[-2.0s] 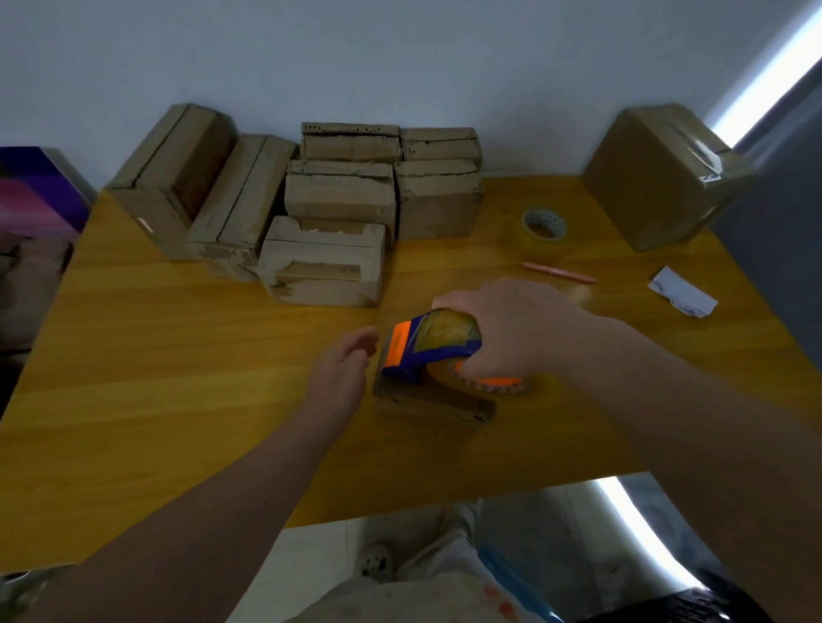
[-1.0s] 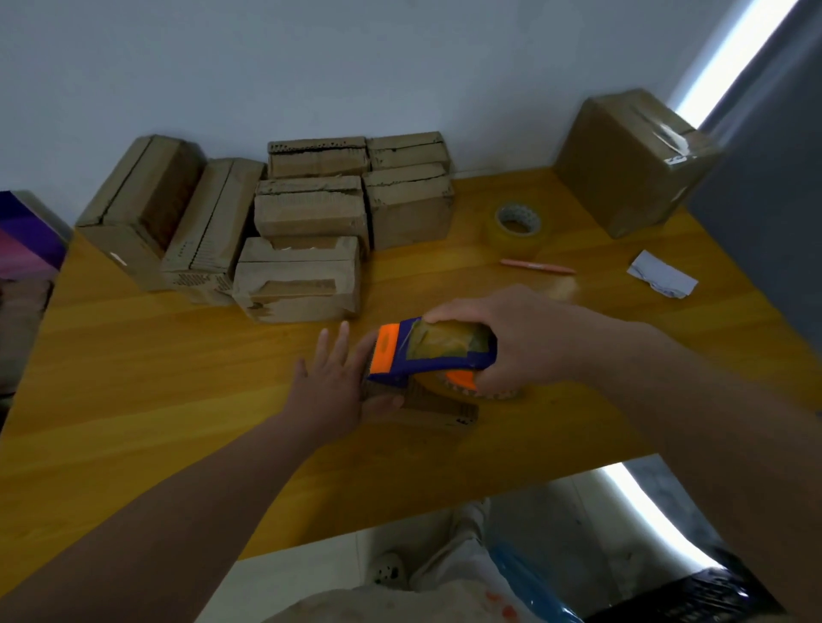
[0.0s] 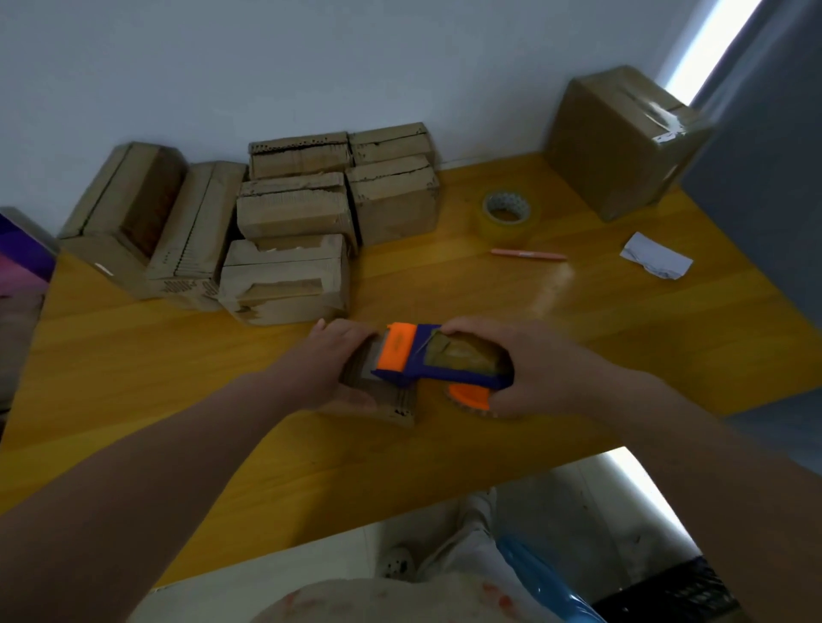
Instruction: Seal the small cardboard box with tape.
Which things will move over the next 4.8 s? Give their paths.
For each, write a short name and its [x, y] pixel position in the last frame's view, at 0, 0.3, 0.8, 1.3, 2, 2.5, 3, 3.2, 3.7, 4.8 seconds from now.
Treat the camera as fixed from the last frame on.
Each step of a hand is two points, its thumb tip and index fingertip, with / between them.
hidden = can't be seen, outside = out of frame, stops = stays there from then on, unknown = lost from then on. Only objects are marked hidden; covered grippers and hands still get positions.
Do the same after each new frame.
small cardboard box: [363, 385] [373, 376] [355, 370] [359, 366] [351, 368] [356, 369] [388, 352] [392, 347] [425, 334] [421, 342]
orange and blue tape dispenser: [447, 361] [491, 378] [480, 383] [511, 385] [482, 385] [497, 399] [508, 355] [508, 351] [536, 336] [493, 362]
left hand: [378, 401]/[382, 323] [387, 401]/[377, 323] [434, 406]/[420, 325] [427, 416]/[416, 329] [418, 415]/[416, 330] [421, 418]/[424, 335] [432, 384]/[409, 319] [432, 387]/[417, 318] [421, 384]/[462, 336] [398, 331]/[397, 340]
right hand: [475, 402]/[436, 325] [505, 411]/[473, 343] [493, 413]/[469, 348] [527, 425]/[496, 346] [478, 388]/[443, 351] [480, 396]/[467, 358] [488, 388]/[506, 326] [509, 387]/[522, 321] [539, 369]/[559, 320] [502, 408]/[492, 309]

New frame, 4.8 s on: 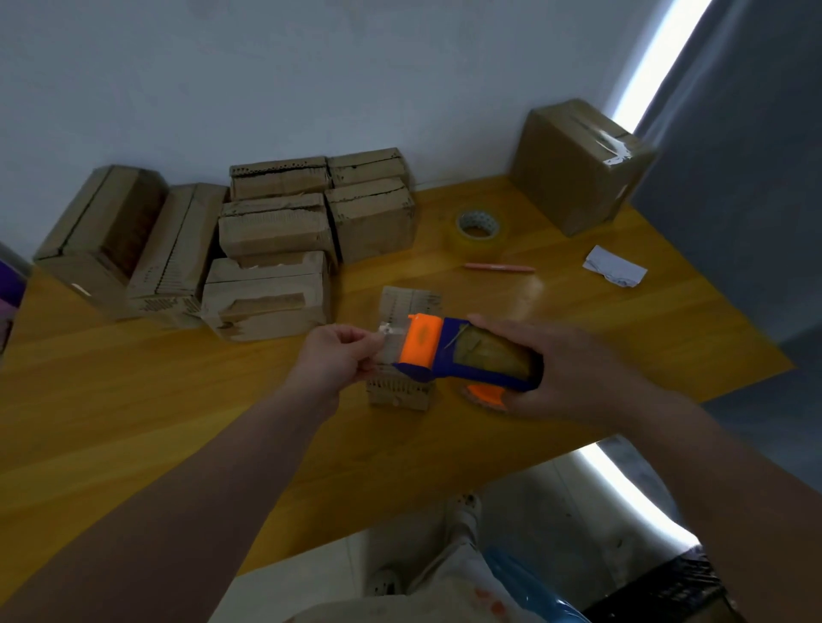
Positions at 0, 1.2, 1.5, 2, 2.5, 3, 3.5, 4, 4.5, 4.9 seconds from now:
small cardboard box: [403, 349] [403, 349] [402, 341] [401, 337] [400, 337] [400, 336] [402, 335] [400, 339] [403, 338] [417, 375]
orange and blue tape dispenser: [471, 357] [494, 386] [480, 387] [499, 386] [504, 395] [482, 390] [494, 404] [501, 347] [504, 361] [520, 359]
left hand: [381, 337]/[380, 345] [353, 361]/[352, 367] [394, 365]/[361, 315] [406, 432]/[418, 346] [404, 430]/[421, 346] [384, 404]/[422, 342] [379, 393]/[422, 339] [384, 374]/[410, 333] [384, 346]/[392, 332] [409, 322]/[418, 297]
right hand: [481, 400]/[468, 309] [502, 421]/[484, 349] [483, 423]/[471, 351] [502, 427]/[486, 342] [502, 417]/[479, 352] [474, 398]/[446, 357] [473, 404]/[467, 361] [497, 366]/[496, 312] [467, 341]/[473, 298] [439, 350]/[436, 316]

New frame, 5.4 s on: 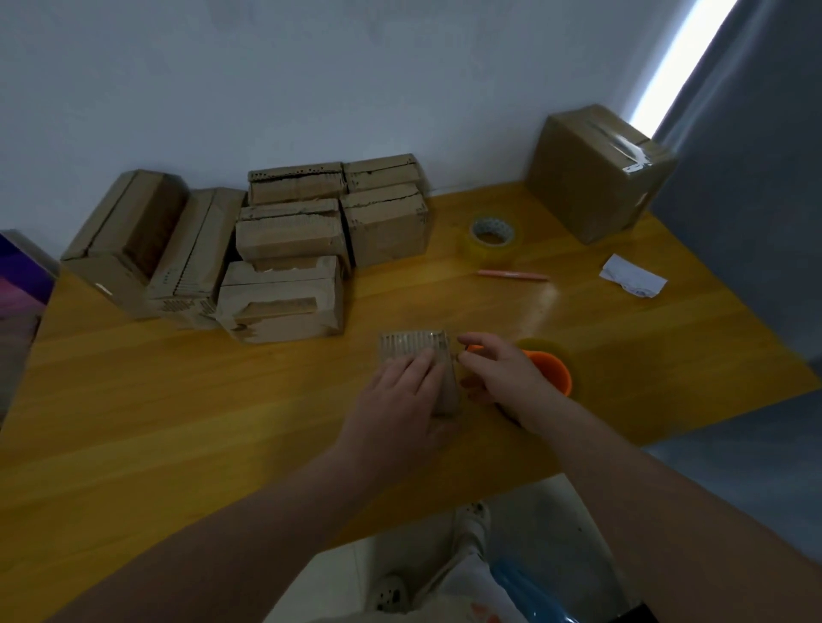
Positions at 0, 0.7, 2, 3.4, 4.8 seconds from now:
small cardboard box: [419, 372] [408, 381] [411, 383] [426, 384] [433, 390]
left hand: [456, 414]/[446, 348] [413, 435]/[419, 397] [414, 384]/[376, 321] [418, 378]/[414, 365] [446, 399]/[428, 353]
right hand: [457, 351]/[453, 332] [430, 360]/[445, 354] [424, 318]/[427, 330] [446, 309]/[434, 332] [461, 421]/[447, 353]

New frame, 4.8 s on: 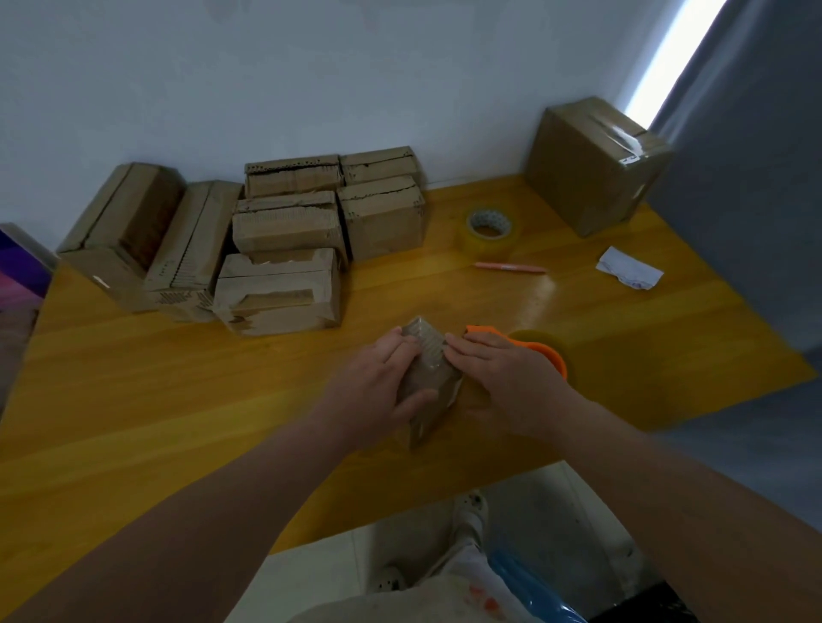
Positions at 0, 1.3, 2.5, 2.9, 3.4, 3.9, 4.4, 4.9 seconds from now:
small cardboard box: [426, 379] [404, 362] [399, 355] [399, 355] [399, 355] [399, 355] [399, 355] [398, 347]
orange and blue tape dispenser: [529, 358] [501, 332] [491, 318] [455, 344] [466, 376] [461, 391] stops
left hand: [439, 387]/[422, 343] [439, 397]/[415, 332] [401, 278]/[420, 311] [387, 324]/[388, 321] [332, 333]/[329, 343] [353, 351]/[341, 376] [357, 363]/[349, 382] [374, 380]/[352, 343]
right hand: [455, 410]/[441, 343] [514, 338]/[516, 311] [490, 351]/[510, 280] [455, 373]/[470, 293] [481, 395]/[466, 313] [477, 408]/[456, 331] [473, 410]/[457, 334] [470, 413]/[457, 336]

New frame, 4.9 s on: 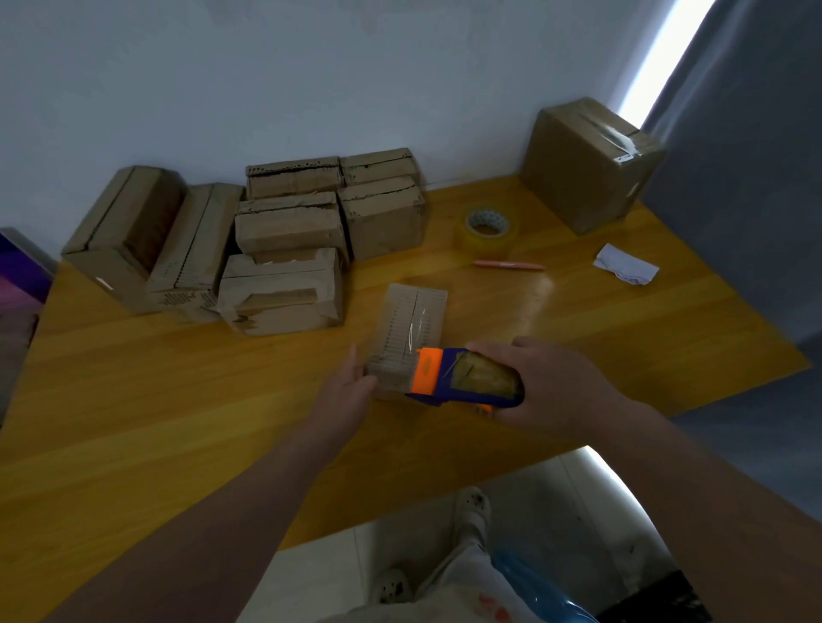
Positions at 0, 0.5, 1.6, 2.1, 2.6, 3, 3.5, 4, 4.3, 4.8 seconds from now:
small cardboard box: [407, 339] [405, 328] [412, 331] [411, 332] [415, 332] [413, 332] [414, 384] [404, 375] stops
orange and blue tape dispenser: [469, 378] [456, 373] [477, 382] [507, 416] [519, 361] [512, 376] [532, 371] stops
left hand: [381, 375]/[358, 339] [393, 411]/[402, 336] [394, 422]/[409, 340] [392, 412]/[409, 339] [390, 379]/[409, 335] [385, 344]/[398, 324] [402, 341]/[411, 303] [419, 398]/[429, 353] [417, 397]/[428, 355] [397, 351]/[390, 321]
right hand: [477, 405]/[463, 330] [466, 400]/[454, 327] [482, 402]/[461, 343] [494, 417]/[477, 375] [527, 387]/[505, 327] [491, 365]/[491, 319] [442, 366]/[426, 349] [440, 362]/[435, 350] [435, 348]/[439, 358] [418, 317]/[431, 317]

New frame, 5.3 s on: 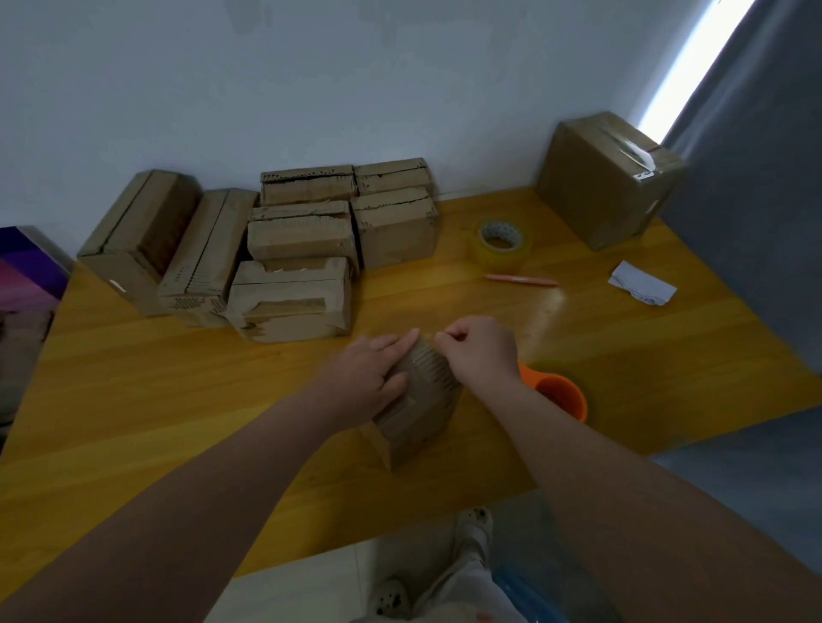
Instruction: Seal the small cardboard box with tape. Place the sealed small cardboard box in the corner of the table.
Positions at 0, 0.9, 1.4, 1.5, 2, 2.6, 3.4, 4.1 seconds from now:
small cardboard box: [415, 398] [414, 399] [408, 400] [407, 403] [414, 399] [428, 320] [519, 162] [530, 173]
left hand: [407, 367]/[417, 323] [399, 387]/[402, 375] [398, 384]/[383, 376] [400, 385]/[385, 375] [425, 409]/[400, 359] [424, 319]/[390, 243] [481, 195]/[467, 148] [468, 201]/[462, 178]
right hand: [439, 329]/[439, 346] [410, 396]/[421, 333] [420, 437]/[405, 326] [420, 436]/[401, 329] [442, 426]/[429, 351] [457, 328]/[462, 276] [527, 187]/[531, 116] [543, 172]/[522, 145]

